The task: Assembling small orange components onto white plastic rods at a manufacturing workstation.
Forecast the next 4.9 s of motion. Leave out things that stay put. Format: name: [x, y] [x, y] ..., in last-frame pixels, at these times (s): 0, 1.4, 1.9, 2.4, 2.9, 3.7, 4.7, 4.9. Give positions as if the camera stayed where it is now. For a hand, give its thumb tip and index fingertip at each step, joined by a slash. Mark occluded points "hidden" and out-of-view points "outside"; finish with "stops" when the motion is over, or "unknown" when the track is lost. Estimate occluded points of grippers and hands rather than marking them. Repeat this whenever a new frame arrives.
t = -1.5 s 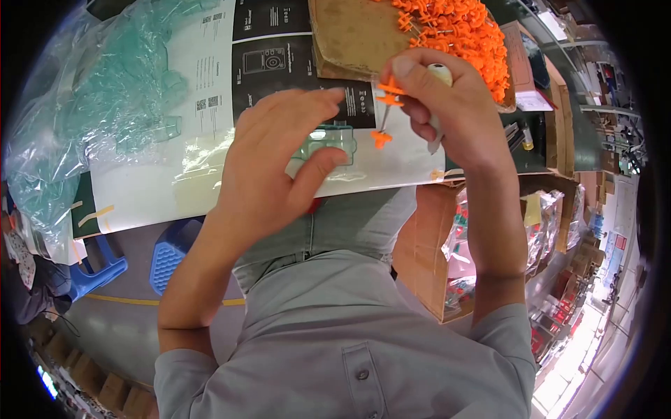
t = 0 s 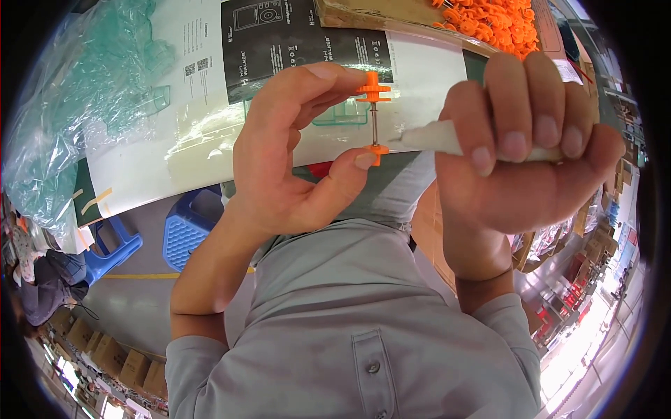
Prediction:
metal axle with orange ends: [374, 119] [348, 93] [357, 71] [359, 86] [363, 92] [362, 96] [354, 89] [356, 89]
white glue bottle: [477, 140] hidden [565, 168] [543, 158] [536, 158] [533, 159] [574, 185] [554, 176]
red-handled paintbrush: hidden [584, 69] [489, 108] [493, 103] [488, 104] [487, 108] [499, 122] [496, 131]
left hand: [357, 151]/[334, 63] [327, 131]/[296, 50] [349, 104]/[315, 24] [350, 114]/[318, 35] [350, 122]/[324, 41] [352, 125]/[323, 43] [349, 113]/[343, 39] [345, 111]/[342, 45]
right hand: [623, 162]/[572, 181] [598, 78]/[605, 89] [616, 162]/[601, 134] [603, 139]/[582, 120] [595, 148]/[576, 121] [592, 155]/[579, 125] [607, 197]/[608, 160] [607, 194]/[604, 159]

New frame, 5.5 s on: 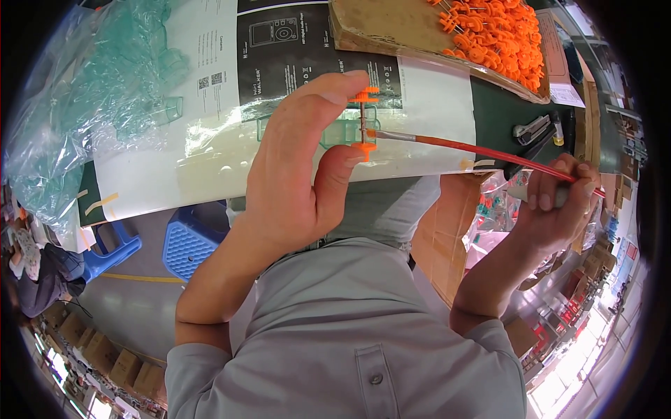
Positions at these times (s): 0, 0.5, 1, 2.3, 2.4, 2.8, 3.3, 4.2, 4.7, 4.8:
metal axle with orange ends: [364, 122] [364, 123] [356, 121] [383, 145] [381, 145] [386, 150] [371, 138] [359, 133] stops
clear green plastic shell: [333, 131] [333, 131] [333, 131] [333, 131] [333, 131] [333, 131] [333, 131] [353, 134] stops
white glue bottle: [540, 195] [533, 195] hidden [458, 144] [451, 148] [461, 142] [455, 147] [444, 130] [421, 110] [415, 112]
red-handled paintbrush: [489, 152] [485, 157] [544, 120] hidden hidden hidden hidden hidden hidden hidden
left hand: [354, 145]/[345, 83] [353, 143]/[349, 95] [336, 141]/[340, 97] [368, 159]/[376, 117] [368, 158]/[375, 117] [373, 163]/[378, 123] [360, 156]/[364, 111] [343, 146]/[360, 105] stops
right hand: [591, 192]/[584, 161] [588, 187]/[579, 158] [615, 190]/[607, 165] [566, 124]/[538, 152] [560, 122]/[532, 153] [561, 126]/[534, 150] [554, 126]/[525, 152] [510, 93]/[475, 116] [477, 56]/[453, 86] [462, 53]/[443, 88]

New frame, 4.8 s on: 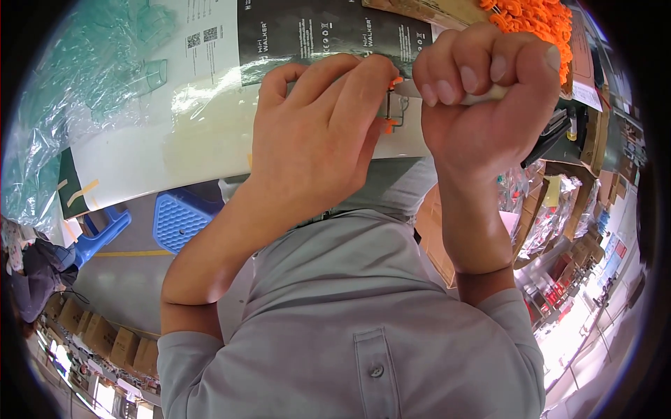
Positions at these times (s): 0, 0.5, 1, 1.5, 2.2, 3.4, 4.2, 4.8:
clear green plastic shell: [396, 109] [396, 101] [394, 97] [381, 106] [367, 96] hidden hidden hidden
clear green plastic shell: hidden hidden hidden hidden hidden hidden [301, 58] [380, 91]
white glue bottle: [467, 93] [467, 119] [404, 118] [403, 112] hidden [434, 186] [526, 90] [566, 34]
left hand: [367, 114]/[391, 71] [374, 114]/[392, 74] [377, 114]/[385, 74] [370, 120]/[379, 71] [352, 125]/[362, 60] unknown
right hand: [530, 45]/[503, 75] [574, 104]/[530, 127] [556, 137]/[490, 147] [465, 11]/[456, 60] [393, 114]/[395, 72] [401, 175]/[403, 147] outside [533, 6]/outside

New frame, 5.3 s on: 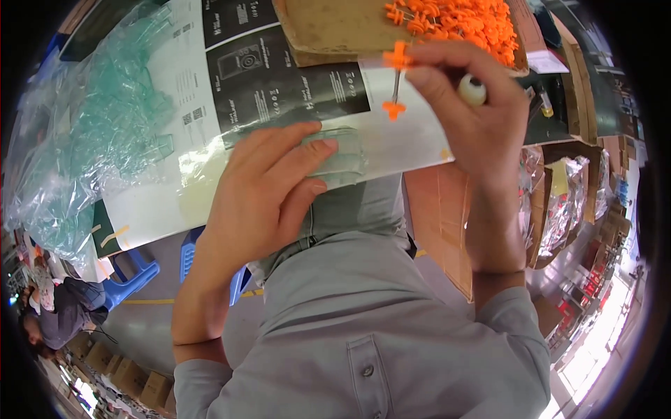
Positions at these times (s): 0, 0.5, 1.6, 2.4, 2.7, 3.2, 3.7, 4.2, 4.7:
metal axle with orange ends: [396, 83] [309, 154] [319, 161] [317, 159] [317, 158] [316, 157] [315, 158] [310, 162] [315, 159]
clear green plastic shell: [335, 155] [291, 157] [324, 159] [336, 155] [336, 154] [335, 155] [336, 158] [329, 157] [338, 146]
white glue bottle: [472, 90] [407, 123] [401, 149] [403, 150] [401, 149] [388, 138] [382, 133] [320, 149] [346, 165]
left hand: [316, 183]/[329, 150] [311, 166]/[298, 113] [331, 171]/[325, 127] [331, 167]/[330, 131] [332, 167]/[331, 131] [332, 167]/[330, 129] [331, 168]/[329, 131] [334, 171]/[325, 130] [336, 164]/[325, 136]
right hand: [420, 73]/[424, 54] [343, 124]/[343, 101] [482, 65]/[452, 124] [465, 77]/[429, 127] [467, 82]/[426, 129] [465, 84]/[415, 123] [453, 59]/[409, 107] [389, 51]/[365, 105] [468, 116]/[416, 152]

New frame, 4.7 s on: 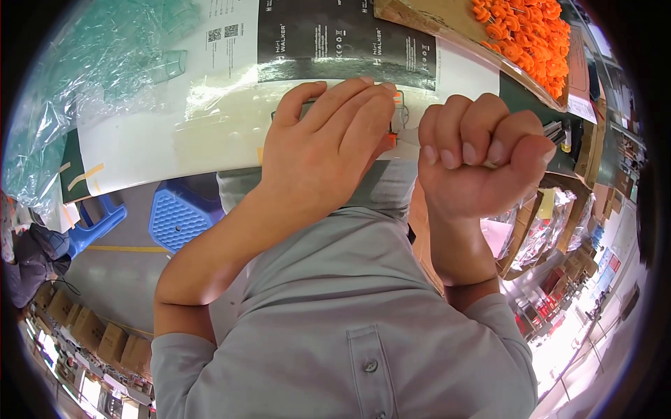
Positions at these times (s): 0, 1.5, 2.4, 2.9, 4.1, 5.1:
metal axle with orange ends: [392, 124] outside hidden hidden hidden hidden
metal axle with orange ends: hidden hidden hidden hidden [465, 27] [427, 123]
clear green plastic shell: [398, 115] outside hidden hidden hidden hidden
clear green plastic shell: hidden hidden outside [352, 72] [395, 91] [399, 102]
white glue bottle: [419, 141] [461, 154] [444, 152] [462, 150] [530, 41] [520, 147]
left hand: [382, 133]/[390, 99] outside outside [333, 102]/[335, 36] [365, 99]/[387, 64] [394, 148]/[407, 50]
right hand: [562, 148]/[498, 154] [436, 142]/[436, 118] [424, 142]/[425, 124] [440, 139]/[437, 119] [481, 13]/outside [636, 165]/[603, 198]

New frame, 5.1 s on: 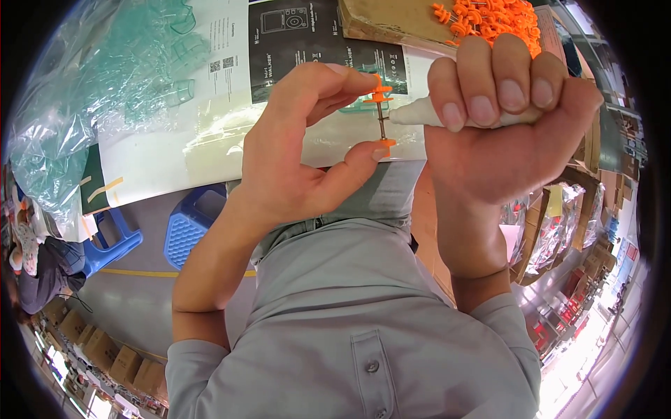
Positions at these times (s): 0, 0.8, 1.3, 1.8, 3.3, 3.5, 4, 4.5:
metal axle with orange ends: [382, 116] [386, 134] [385, 132] hidden [373, 90] [372, 89] [376, 111] [375, 110]
clear green plastic shell: [354, 103] [354, 103] [354, 103] [354, 103] [369, 93] [368, 93] [372, 114] [375, 112]
white glue bottle: [461, 113] [463, 120] [466, 123] [461, 133] [462, 126] [457, 123] [437, 94] [417, 86]
left hand: [364, 146]/[345, 58] [374, 163]/[354, 75] [376, 161]/[362, 83] unknown
right hand: [591, 89]/[558, 130] [584, 107]/[545, 144] [600, 137]/[543, 167] [590, 120]/[546, 157] [557, 96]/[519, 115] [551, 89]/[511, 106] [508, 55]/[471, 81] [470, 23]/[437, 69]

